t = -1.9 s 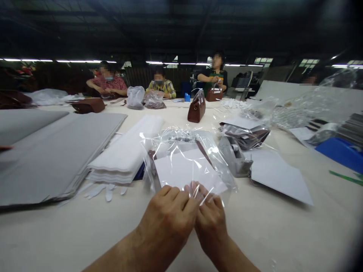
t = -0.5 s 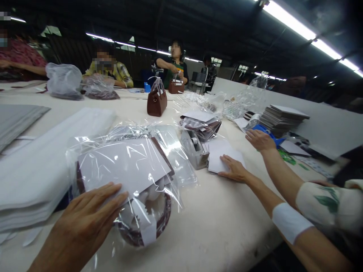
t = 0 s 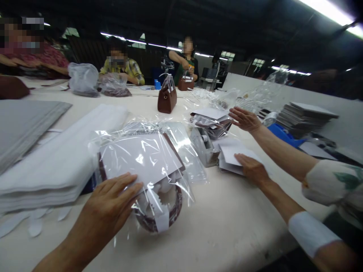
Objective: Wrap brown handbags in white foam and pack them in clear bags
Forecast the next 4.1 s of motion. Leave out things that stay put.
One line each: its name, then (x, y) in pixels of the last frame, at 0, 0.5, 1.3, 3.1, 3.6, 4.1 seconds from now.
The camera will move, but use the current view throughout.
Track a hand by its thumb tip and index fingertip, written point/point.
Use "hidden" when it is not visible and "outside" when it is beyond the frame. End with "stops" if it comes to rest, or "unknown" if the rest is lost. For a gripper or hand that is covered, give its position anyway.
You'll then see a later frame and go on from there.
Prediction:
brown handbag in clear plastic bag: (143, 172) (143, 171) (145, 163) (137, 176) (128, 142) outside
white and tan cardboard sheet: (240, 154) (261, 244) (178, 235) hidden hidden hidden
left hand: (132, 201)/(142, 187) (153, 216)/(162, 203) (150, 197)/(155, 181) (148, 238)/(154, 222) (119, 111)/(123, 113) (143, 181)/(97, 193)
right hand: (243, 164)/(234, 156) (292, 264)/(275, 241) (190, 222)/(188, 214) unknown

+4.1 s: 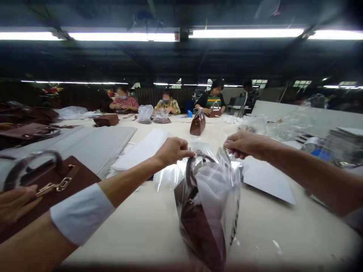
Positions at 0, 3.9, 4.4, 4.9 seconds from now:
brown handbag in clear plastic bag: (208, 208) hidden (231, 124) (231, 124)
brown handbag with wrapped handles: (198, 125) (198, 129) (208, 125) (194, 193)
right hand: (225, 146)/(229, 146) (202, 116)/(200, 115) (209, 103)/(211, 103) unknown

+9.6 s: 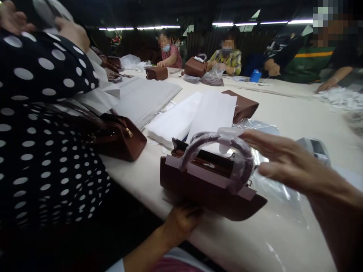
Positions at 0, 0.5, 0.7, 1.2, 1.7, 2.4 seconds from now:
brown handbag with wrapped handles: (210, 184) (202, 150) (202, 150) (202, 150) (202, 150) (213, 191)
white foam sheet: (213, 119) (209, 130) (211, 120) (194, 105) (196, 95) (207, 135)
right hand: (250, 159)/(229, 139) (230, 113)/(227, 115) (223, 94)/(223, 93) (194, 105)/(189, 108) (203, 90)/(196, 73) (222, 145)/(218, 151)

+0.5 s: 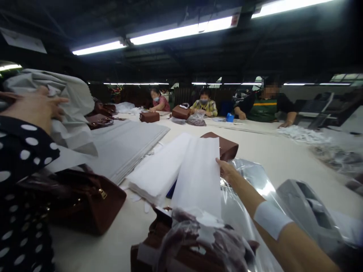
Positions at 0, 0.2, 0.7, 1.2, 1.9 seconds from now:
brown handbag with wrapped handles: (192, 251) (192, 251) (192, 251) (192, 251) outside
white foam sheet: (199, 177) (198, 169) (177, 167) (178, 161) (192, 209)
right hand: (216, 159)/(214, 161) (205, 146)/(205, 144) (176, 171)/(172, 168) (180, 168)/(175, 143) (212, 224)/(208, 231)

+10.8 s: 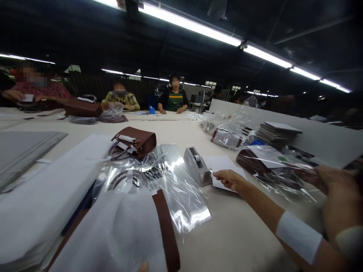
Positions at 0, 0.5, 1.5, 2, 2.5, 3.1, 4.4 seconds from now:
brown handbag with wrapped handles: hidden hidden (111, 259) (113, 260) (112, 265) outside outside
white foam sheet: hidden hidden (110, 251) (113, 251) (110, 260) outside outside
piece of clear tape: (212, 173) (210, 184) outside outside hidden hidden hidden
right hand: (214, 172)/(215, 176) (210, 181)/(212, 186) outside outside outside/(93, 249) outside/(57, 258) outside

